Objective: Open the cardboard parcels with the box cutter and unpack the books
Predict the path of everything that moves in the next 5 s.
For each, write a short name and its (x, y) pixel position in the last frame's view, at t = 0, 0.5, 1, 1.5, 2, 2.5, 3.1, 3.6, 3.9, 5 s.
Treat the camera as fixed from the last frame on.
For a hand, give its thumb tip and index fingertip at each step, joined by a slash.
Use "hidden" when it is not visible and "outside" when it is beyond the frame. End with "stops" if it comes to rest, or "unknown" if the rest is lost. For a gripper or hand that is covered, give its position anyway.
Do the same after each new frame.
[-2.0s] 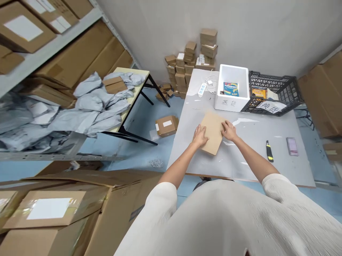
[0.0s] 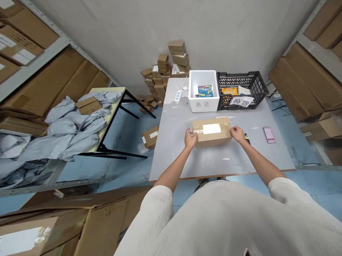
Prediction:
taped cardboard parcel with white labels: (212, 132) (212, 133) (214, 133) (213, 133) (213, 139) (214, 139) (214, 133) (213, 134) (208, 132) (204, 128)
left hand: (195, 133)/(189, 127) (198, 130)/(192, 123) (198, 130)/(191, 122) (192, 125)/(190, 125) (198, 134)/(192, 128) (199, 131)/(192, 123) (196, 133)/(192, 126) (207, 138)/(212, 132) (210, 135)/(211, 130) (193, 127)/(194, 121)
right hand: (231, 128)/(230, 130) (226, 126)/(228, 122) (230, 127)/(230, 125) (234, 122)/(232, 127) (230, 131)/(231, 127) (227, 129)/(230, 122) (231, 128)/(234, 125) (230, 133)/(229, 130) (226, 127)/(224, 125) (212, 123)/(217, 116)

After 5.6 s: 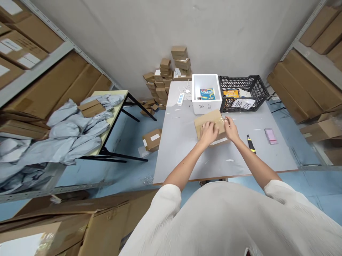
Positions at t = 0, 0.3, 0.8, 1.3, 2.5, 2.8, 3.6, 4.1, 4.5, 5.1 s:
taped cardboard parcel with white labels: (211, 128) (204, 130) (200, 133) (215, 135) stops
black and yellow box cutter: (251, 144) (251, 144) (251, 144) (251, 144) (251, 140) (250, 139) (212, 130) (206, 133) stops
left hand: (217, 128)/(217, 124) (205, 127)/(198, 122) (181, 134)/(182, 130) (198, 139)/(201, 137) (214, 140)/(209, 133) (213, 140)/(210, 133) (205, 144)/(206, 136) stops
right hand: (224, 120)/(224, 116) (218, 127)/(218, 125) (214, 136)/(215, 130) (230, 136)/(229, 131) (247, 147)/(249, 143) (247, 146)/(249, 141) (217, 132)/(215, 131) (212, 133)/(211, 134) stops

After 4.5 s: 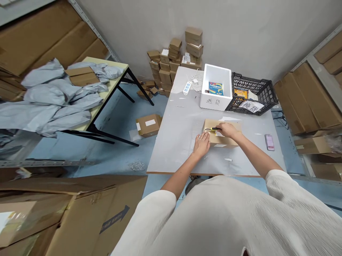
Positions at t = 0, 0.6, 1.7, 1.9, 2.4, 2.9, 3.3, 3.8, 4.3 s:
black and yellow box cutter: (215, 129) (216, 129) (240, 132) (241, 133) (248, 134) (253, 134) (252, 135) (249, 135) (249, 137)
left hand: (209, 142)/(211, 134) (208, 141)/(211, 134) (211, 140)/(209, 133) (211, 140)/(210, 133) (211, 140)/(210, 133) (222, 141)/(223, 132) (228, 145)/(230, 135) stops
right hand: (217, 130)/(216, 130) (219, 130)/(218, 129) (242, 133)/(240, 134) (243, 133)/(241, 134) (248, 135)/(245, 135) (254, 135)/(250, 135) (251, 137)/(248, 136) (249, 135)/(245, 134) (247, 139)/(247, 141)

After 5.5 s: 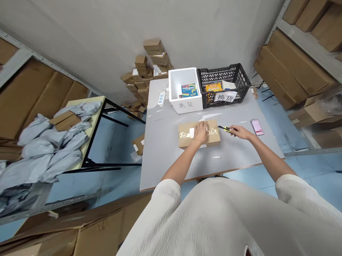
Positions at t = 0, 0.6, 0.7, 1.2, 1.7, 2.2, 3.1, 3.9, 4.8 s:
taped cardboard parcel with white labels: (199, 134) (199, 133) (199, 133) (199, 135) (200, 134) (197, 133) (192, 133) (185, 133) (185, 135)
black and yellow box cutter: (227, 129) (226, 131) (226, 130) (229, 126) (212, 122) (209, 124) (200, 118) (209, 134) (212, 129)
left hand: (207, 131)/(207, 122) (208, 130)/(208, 121) (209, 130)/(208, 122) (208, 131)/(208, 123) (206, 139)/(203, 129) (193, 141)/(191, 133) (206, 144)/(196, 130) (189, 143)/(192, 128) (197, 146)/(197, 134)
right hand: (229, 130)/(229, 132) (227, 134)/(224, 130) (226, 133)/(223, 129) (231, 129)/(229, 125) (214, 125)/(212, 122) (210, 127)/(210, 125) (202, 121)/(204, 120) (205, 134)/(206, 133) (214, 127)/(213, 128)

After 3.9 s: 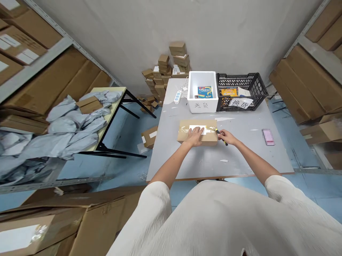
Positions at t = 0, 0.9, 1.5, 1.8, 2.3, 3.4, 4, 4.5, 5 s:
black and yellow box cutter: (221, 137) (224, 132) (223, 134) (225, 135) (229, 135) (224, 137) (226, 136) (229, 132) (231, 136)
left hand: (200, 142)/(205, 129) (207, 147)/(209, 135) (207, 147)/(209, 135) (207, 147)/(210, 135) (210, 143)/(211, 130) (210, 133)/(212, 124) (210, 133)/(211, 126) (208, 133)/(209, 127) (201, 141)/(201, 133)
right hand: (217, 135)/(218, 135) (227, 131)/(225, 131) (226, 133)/(224, 135) (225, 136)/(226, 138) (228, 135)/(229, 136) (226, 139)/(223, 135) (228, 138)/(225, 133) (230, 135)/(229, 131) (230, 140)/(230, 136)

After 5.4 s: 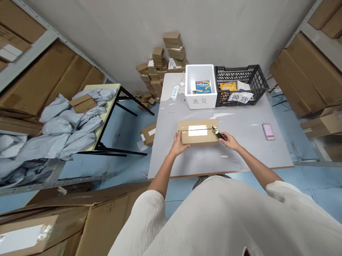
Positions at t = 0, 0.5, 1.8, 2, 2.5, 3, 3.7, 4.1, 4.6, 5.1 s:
taped cardboard parcel with white labels: (198, 132) (206, 141) (210, 142) (210, 138) (210, 129) stops
black and yellow box cutter: (219, 134) (228, 128) (234, 131) (234, 126) (233, 124) (231, 124) (213, 122) (202, 126) stops
left hand: (190, 145)/(181, 130) (194, 140)/(188, 132) (194, 144)/(188, 138) (193, 139)/(187, 131) unknown
right hand: (219, 139)/(219, 135) (226, 132)/(226, 129) (231, 132)/(233, 132) (232, 126)/(233, 125) (230, 123)/(232, 123) (229, 123)/(230, 122) (216, 122)/(213, 122) (203, 125)/(203, 127) stops

